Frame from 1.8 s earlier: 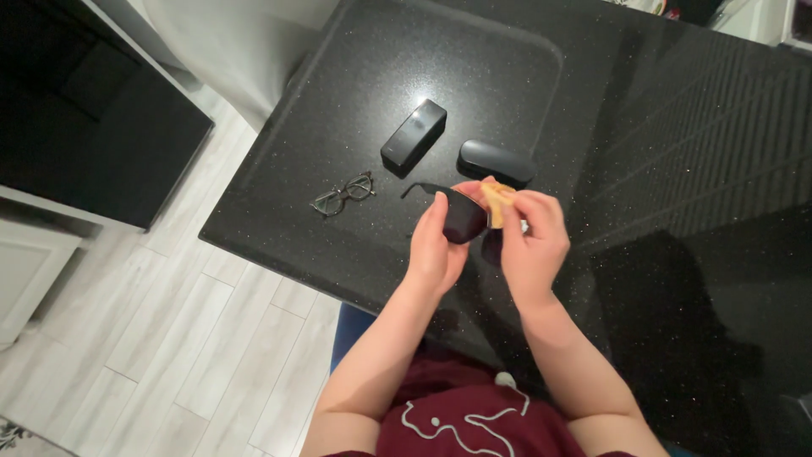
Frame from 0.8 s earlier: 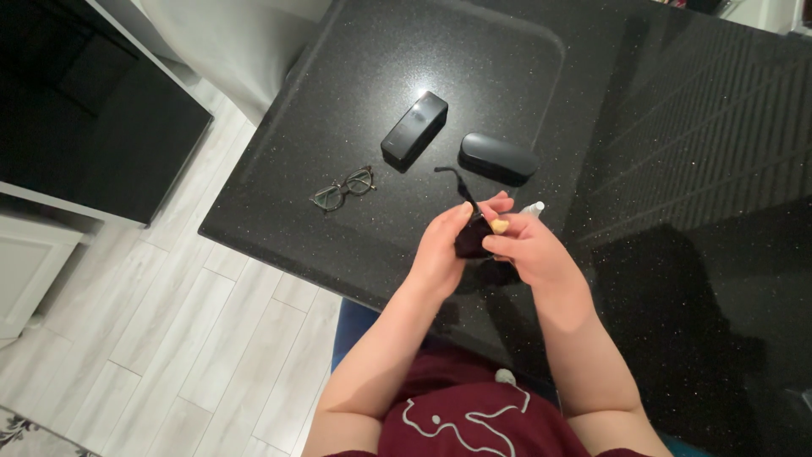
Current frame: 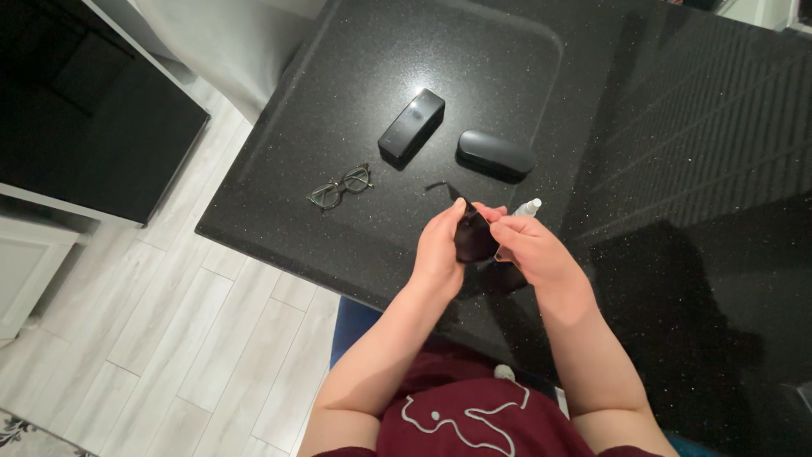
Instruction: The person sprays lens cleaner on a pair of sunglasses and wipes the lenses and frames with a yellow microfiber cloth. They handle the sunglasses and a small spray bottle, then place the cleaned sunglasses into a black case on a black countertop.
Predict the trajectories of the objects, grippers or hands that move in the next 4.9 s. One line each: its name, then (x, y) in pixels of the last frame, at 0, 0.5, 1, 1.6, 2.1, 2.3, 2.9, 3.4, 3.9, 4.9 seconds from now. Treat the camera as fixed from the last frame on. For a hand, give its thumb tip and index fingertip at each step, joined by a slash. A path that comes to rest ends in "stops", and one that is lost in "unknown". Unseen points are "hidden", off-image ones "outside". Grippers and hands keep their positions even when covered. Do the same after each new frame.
dark sunglasses with gold trim: (488, 253) (488, 251) (485, 249) (490, 258) (484, 250) (485, 251) (484, 252) (473, 244) (484, 249) (457, 230)
yellow microfiber cloth: hidden hidden hidden (490, 228) (501, 224) (502, 226) (503, 230) (484, 228) (507, 233) (468, 234)
left hand: (463, 197)/(487, 209) (457, 197)/(481, 202) (462, 201)/(488, 204) (449, 206)/(470, 208) (452, 208)/(486, 215) (451, 211)/(487, 218) (456, 210)/(489, 218) (450, 207)/(482, 210) (439, 208)/(473, 212) (434, 211)/(467, 214)
right hand: (489, 228)/(486, 239) (479, 224)/(475, 226) (476, 224)/(471, 229) (496, 233)/(488, 228) (485, 229)/(490, 225) (480, 233)/(486, 227) (482, 239)/(488, 228) (473, 228)/(473, 223) (526, 221)/(527, 222) (468, 240)/(460, 236)

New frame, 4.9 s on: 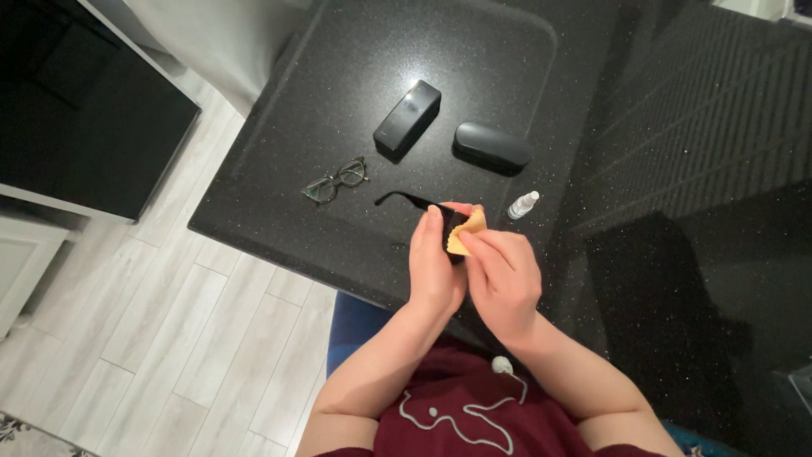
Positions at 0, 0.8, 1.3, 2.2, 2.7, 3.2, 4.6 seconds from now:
dark sunglasses with gold trim: (454, 226) (471, 221) (467, 215) (457, 219) (437, 219) (434, 215) (446, 216)
yellow microfiber cloth: (466, 231) (450, 241) (441, 223) (509, 201) (483, 210) (470, 208) hidden
left hand: (431, 207)/(464, 210) (417, 198)/(450, 198) (423, 199)/(455, 200) (370, 197)/(414, 181) (439, 207)/(460, 188) (417, 201)/(457, 182) (420, 192)/(470, 219)
right hand: (465, 237)/(458, 233) (445, 254)/(435, 251) (442, 231)/(430, 225) (514, 210)/(514, 198) (486, 216)/(488, 215) (467, 224)/(457, 214) (492, 259)/(475, 231)

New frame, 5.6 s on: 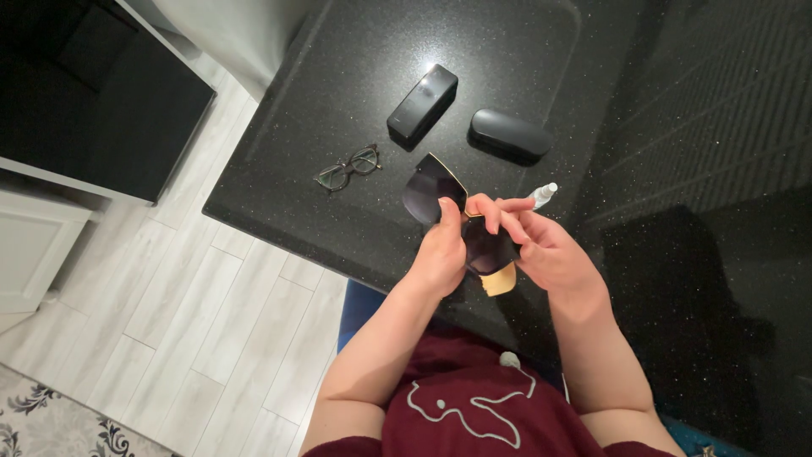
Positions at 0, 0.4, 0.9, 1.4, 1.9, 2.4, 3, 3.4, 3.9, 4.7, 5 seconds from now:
dark sunglasses with gold trim: (462, 215) (455, 213) (438, 203) (439, 195) (457, 204) (474, 209) (468, 215) (448, 200) (467, 198) (487, 203) (500, 204)
yellow microfiber cloth: (499, 278) (500, 271) (529, 201) (467, 207) (474, 226) (485, 179) (511, 167) (494, 205) (497, 212) (484, 219) hidden
left hand: (431, 192)/(496, 236) (424, 186)/(496, 224) (400, 190)/(468, 199) (405, 201)/(477, 176) (394, 206)/(476, 163) (435, 205)/(485, 207) (420, 188)/(492, 196) (394, 188)/(465, 167) (411, 181)/(403, 141) (480, 238)/(470, 215) (437, 145)/(405, 113)
right hand: (523, 242)/(514, 235) (500, 243)/(514, 233) (553, 197)/(570, 190) (467, 239)/(446, 224) (482, 233)/(475, 232) (485, 189)/(475, 184) (515, 173)/(511, 168) (504, 216)/(487, 204) (509, 213)/(504, 201) (491, 179)/(506, 155) (492, 180)/(485, 153)

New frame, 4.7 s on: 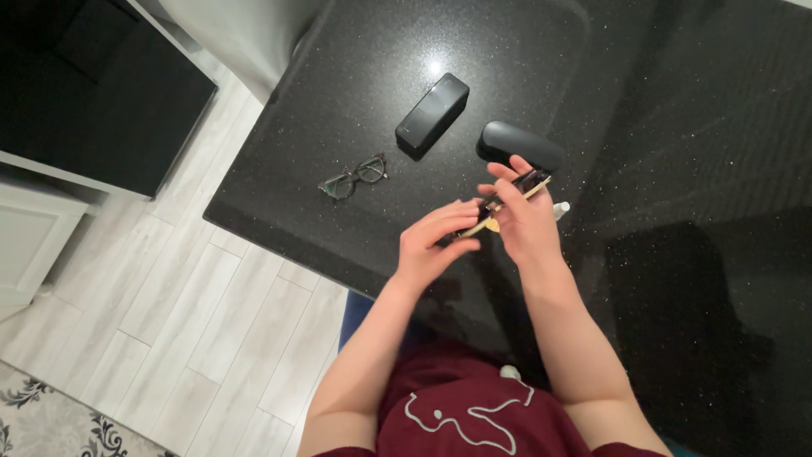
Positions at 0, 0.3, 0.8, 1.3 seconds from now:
dark sunglasses with gold trim: (495, 209) (507, 210) (491, 198) (516, 197)
black rectangular glasses case: (433, 114) (433, 114) (465, 116) (488, 155)
left hand: (487, 245)/(478, 222) (446, 147)/(415, 115) (451, 181)/(432, 140) (474, 232)/(461, 168)
right hand: (500, 185)/(516, 160) (501, 186)/(494, 157) (470, 158)/(481, 158) (487, 182)/(497, 153)

